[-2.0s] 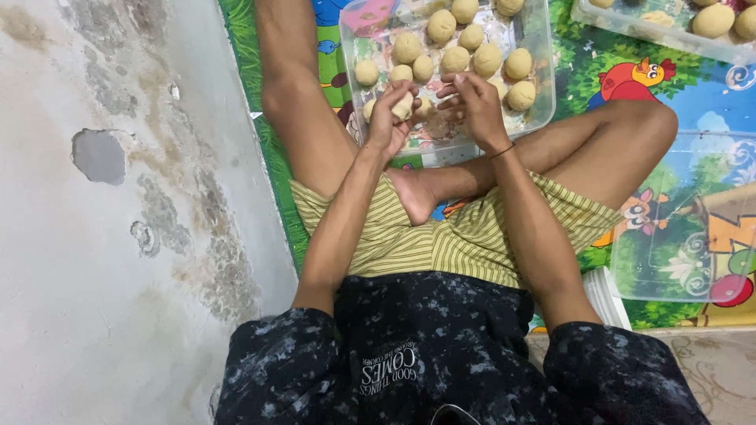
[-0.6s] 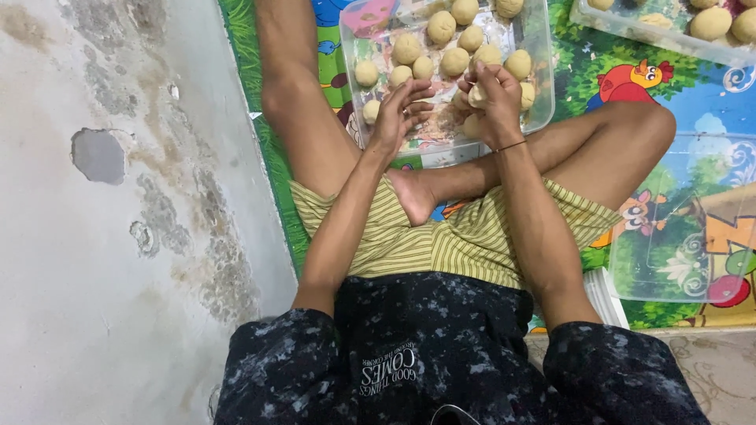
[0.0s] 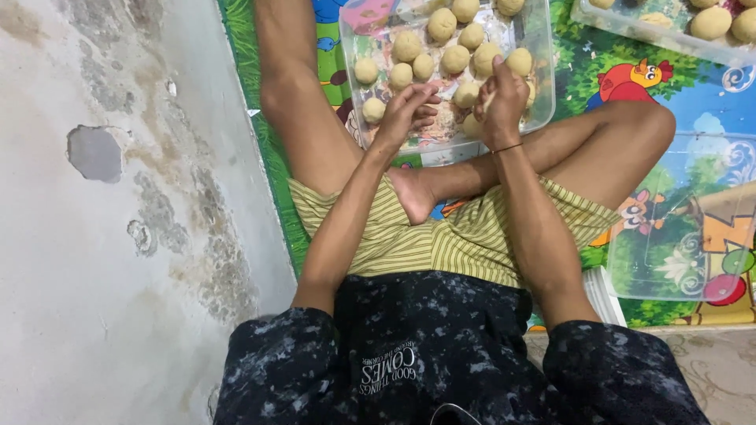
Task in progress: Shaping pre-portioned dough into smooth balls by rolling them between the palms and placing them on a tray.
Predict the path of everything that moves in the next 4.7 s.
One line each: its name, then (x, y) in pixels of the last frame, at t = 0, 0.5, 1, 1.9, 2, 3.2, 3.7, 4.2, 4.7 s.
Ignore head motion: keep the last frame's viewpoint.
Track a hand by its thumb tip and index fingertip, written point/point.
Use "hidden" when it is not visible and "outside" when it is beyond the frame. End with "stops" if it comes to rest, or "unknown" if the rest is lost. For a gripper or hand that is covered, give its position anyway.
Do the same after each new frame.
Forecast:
pale yellow dough ball: (488, 102) (408, 92) (392, 109) (464, 86) (478, 90) (417, 91) (401, 99) (393, 106) (471, 79)
left hand: (427, 90)/(436, 89) (400, 76)/(410, 67) (388, 74)/(393, 94) (390, 77)/(428, 61) (389, 75)/(424, 66) (412, 79)/(421, 68) (412, 81)/(413, 77) (383, 71)/(396, 105) (397, 76)/(428, 61)
right hand: (502, 59)/(496, 89) (466, 78)/(450, 72) (453, 87)/(446, 77) (451, 83)/(451, 68) (469, 70)/(470, 71) (471, 77)/(447, 58) (461, 81)/(449, 67) (457, 87)/(445, 69) (470, 70)/(469, 51)

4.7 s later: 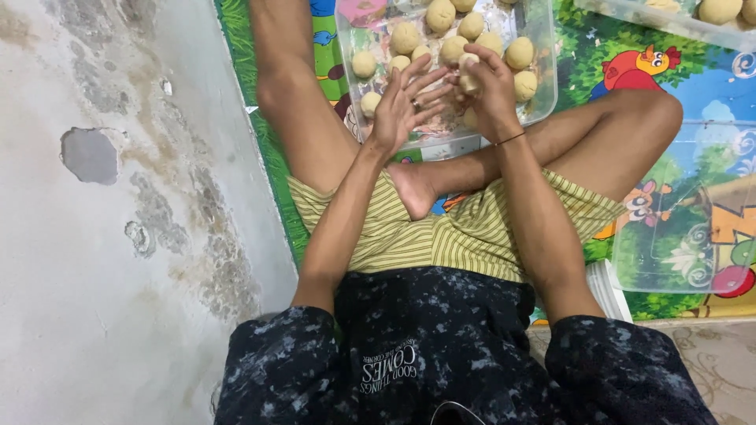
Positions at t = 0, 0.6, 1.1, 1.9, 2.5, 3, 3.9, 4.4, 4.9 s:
pale yellow dough ball: (469, 73) (494, 81) (489, 89) (402, 106) (393, 106) (455, 82) (485, 92) (439, 91) (396, 106)
left hand: (394, 72)/(425, 56) (412, 80)/(425, 71) (418, 83)/(431, 79) (412, 81)/(416, 88) (382, 76)/(383, 105) (381, 74)/(421, 59) (418, 86)/(428, 86) (422, 84)/(426, 70) (401, 69)/(405, 99)
right hand: (468, 65)/(466, 45) (516, 43)/(500, 57) (508, 49)/(491, 81) (449, 82)/(439, 74) (448, 83)/(439, 78) (439, 88)/(442, 64) (502, 46)/(490, 81) (477, 62)/(444, 47) (470, 65)/(447, 59)

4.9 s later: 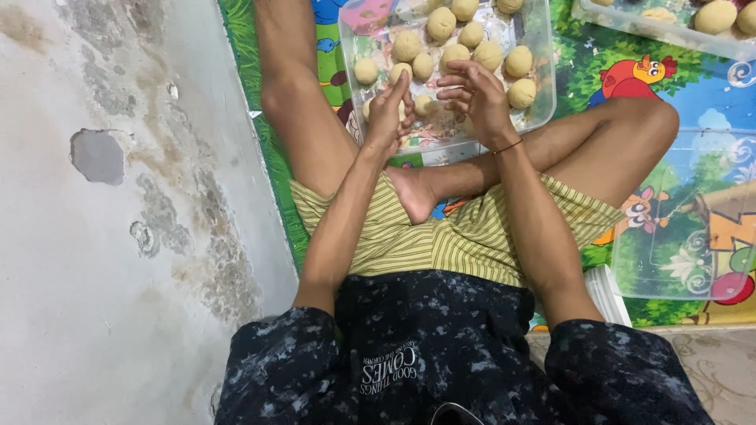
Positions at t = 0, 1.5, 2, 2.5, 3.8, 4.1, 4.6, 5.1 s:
pale yellow dough ball: (399, 110) (481, 86) (490, 102) (431, 93) (427, 97) (469, 86) (490, 97) (431, 92)
left hand: (404, 74)/(407, 103) (420, 89)/(439, 86) (423, 94)/(437, 89) (426, 95)/(421, 75) (399, 79)/(421, 68) (401, 81)/(426, 72) (404, 81)/(428, 91) (412, 83)/(425, 74)
right hand: (472, 69)/(450, 64) (478, 69)/(476, 58) (505, 54)/(498, 89) (470, 76)/(445, 62) (449, 86)/(439, 73) (471, 67)/(462, 65) (511, 54)/(497, 83) (472, 70)/(448, 63)

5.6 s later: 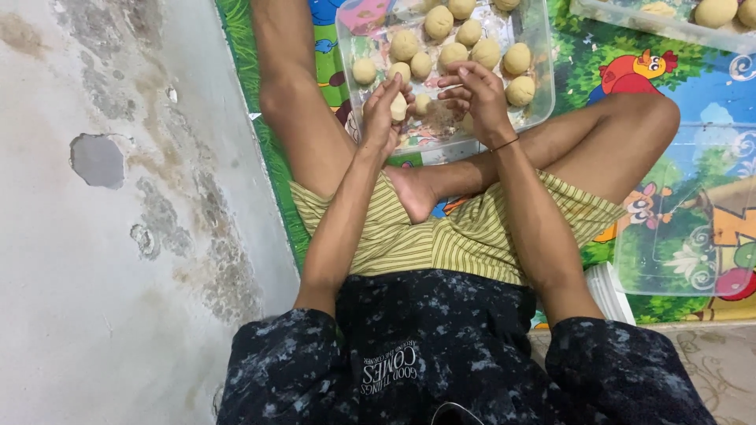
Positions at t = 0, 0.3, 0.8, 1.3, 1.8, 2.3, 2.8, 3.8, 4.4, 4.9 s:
pale yellow dough ball: (397, 106) (392, 113) (430, 96) (476, 96) (477, 95) (397, 103) (390, 117) (476, 90) (428, 89) (403, 107)
left hand: (397, 78)/(404, 82) (380, 68)/(391, 104) (402, 77)/(426, 65) (410, 86)/(424, 81) (417, 87)/(428, 88) (395, 78)/(408, 86) (384, 70)/(386, 107) (395, 78)/(421, 78) (411, 82)/(421, 68) (405, 78)/(417, 87)
right hand: (462, 72)/(450, 67) (460, 74)/(449, 68) (449, 81)/(442, 70) (472, 68)/(469, 63) (493, 51)/(482, 79) (474, 67)/(455, 60) (463, 76)/(451, 66) (468, 71)/(466, 66) (475, 65)/(440, 58) (465, 71)/(452, 63)

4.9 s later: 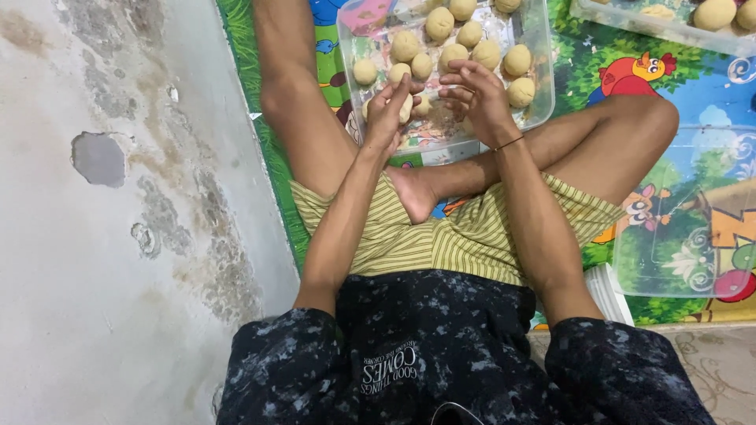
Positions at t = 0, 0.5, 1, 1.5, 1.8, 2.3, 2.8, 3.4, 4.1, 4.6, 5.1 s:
pale yellow dough ball: (404, 107) (415, 102) (471, 101) (485, 101) (426, 91) (397, 107) (416, 101) (479, 92) (447, 89) (403, 104) (391, 113)
left hand: (406, 79)/(418, 88) (377, 75)/(425, 75) (392, 76)/(425, 77) (405, 79)/(428, 82) (412, 84)/(423, 68) (390, 73)/(405, 87) (386, 73)/(418, 71) (400, 80)/(424, 79) (412, 83)/(426, 72) (402, 78)/(409, 82) (384, 75)/(389, 103)
right hand: (466, 72)/(453, 64) (455, 81)/(444, 72) (471, 63)/(465, 81) (500, 55)/(500, 87) (483, 62)/(438, 65) (473, 68)/(452, 65) (462, 76)/(449, 71) (477, 69)/(474, 64) (480, 63)/(446, 60) (470, 69)/(453, 61) (464, 73)/(451, 67)

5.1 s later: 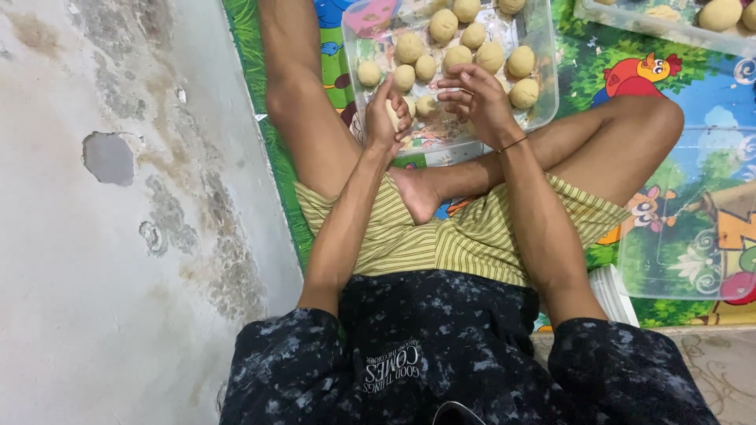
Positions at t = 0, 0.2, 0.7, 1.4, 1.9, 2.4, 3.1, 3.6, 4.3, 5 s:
pale yellow dough ball: (392, 114) (419, 98) (480, 98) (462, 87) (402, 106) (391, 116) (472, 96) (482, 98) (414, 99) (392, 117)
left hand: (385, 78)/(391, 105) (387, 75)/(423, 66) (402, 80)/(431, 79) (412, 84)/(430, 78) (404, 80)/(409, 91) (372, 71)/(385, 105) (388, 76)/(421, 76) (412, 87)/(426, 90) (413, 85)/(419, 78) (382, 72)/(388, 104)
right hand: (465, 75)/(452, 69) (454, 86)/(444, 71) (481, 63)/(476, 78) (482, 62)/(459, 59) (470, 72)/(456, 62) (474, 72)/(460, 61) (467, 69)/(468, 77) (491, 54)/(481, 69) (480, 67)/(453, 61) (469, 72)/(459, 66)

